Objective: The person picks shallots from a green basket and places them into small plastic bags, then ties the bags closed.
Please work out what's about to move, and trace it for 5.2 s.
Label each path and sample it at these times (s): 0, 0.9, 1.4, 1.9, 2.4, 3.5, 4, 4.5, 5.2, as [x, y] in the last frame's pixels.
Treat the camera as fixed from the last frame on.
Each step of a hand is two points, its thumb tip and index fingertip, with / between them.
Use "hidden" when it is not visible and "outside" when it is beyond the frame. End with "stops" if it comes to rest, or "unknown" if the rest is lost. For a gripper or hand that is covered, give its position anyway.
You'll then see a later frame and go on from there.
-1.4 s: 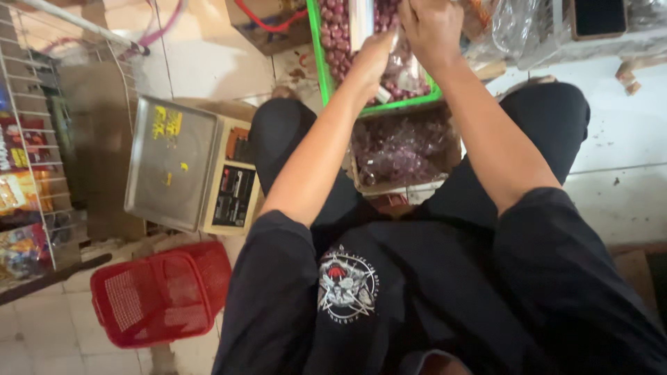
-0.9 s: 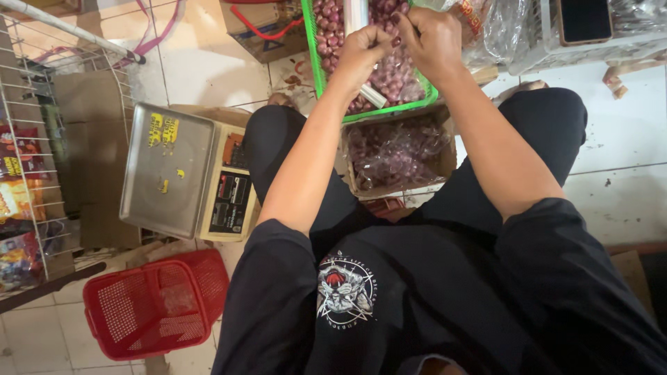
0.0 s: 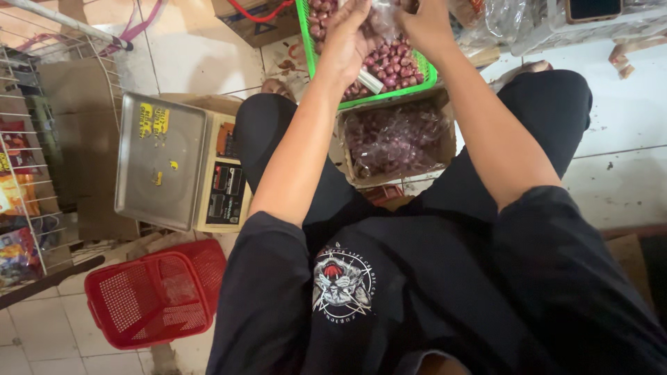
small clear plastic bag: [381, 21] [330, 28] [318, 9] outside outside [361, 19] [369, 42] [369, 42] [376, 40]
thin white pack of plastic bags: [369, 80] [366, 50] outside stops
handful of shallots: hidden hidden hidden hidden [365, 41] [411, 23] [393, 36] [390, 40] [379, 39]
left hand: [365, 5]/outside [317, 14]/[316, 8] outside outside outside [353, 5]/[350, 4] [362, 7]/[364, 7] [371, 18]/[372, 20] [370, 30]/[370, 23]
right hand: [397, 14]/[403, 13] [385, 65]/[389, 56] [364, 62]/[360, 44] [322, 43]/[323, 7] [349, 57]/[346, 25] [393, 13]/[387, 4] [377, 25]/[370, 23] [380, 16]/[378, 21] [388, 42]/[378, 32]

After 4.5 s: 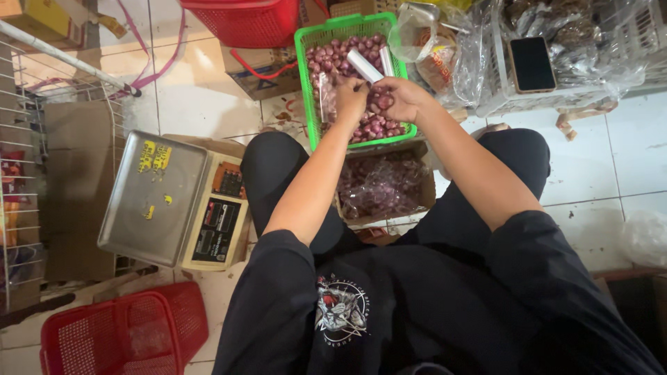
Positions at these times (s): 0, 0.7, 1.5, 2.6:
small clear plastic bag: [365, 102] [371, 101] [365, 103] [342, 99]
handful of shallots: [384, 101] [373, 100] [365, 112] [342, 110]
left hand: [367, 84]/[367, 85] [366, 93]/[366, 88] [361, 81]/[362, 78] [330, 79]/[330, 84]
right hand: [376, 83]/[374, 86] [382, 103]/[373, 95] [376, 96]/[377, 91] [376, 109]/[378, 101]

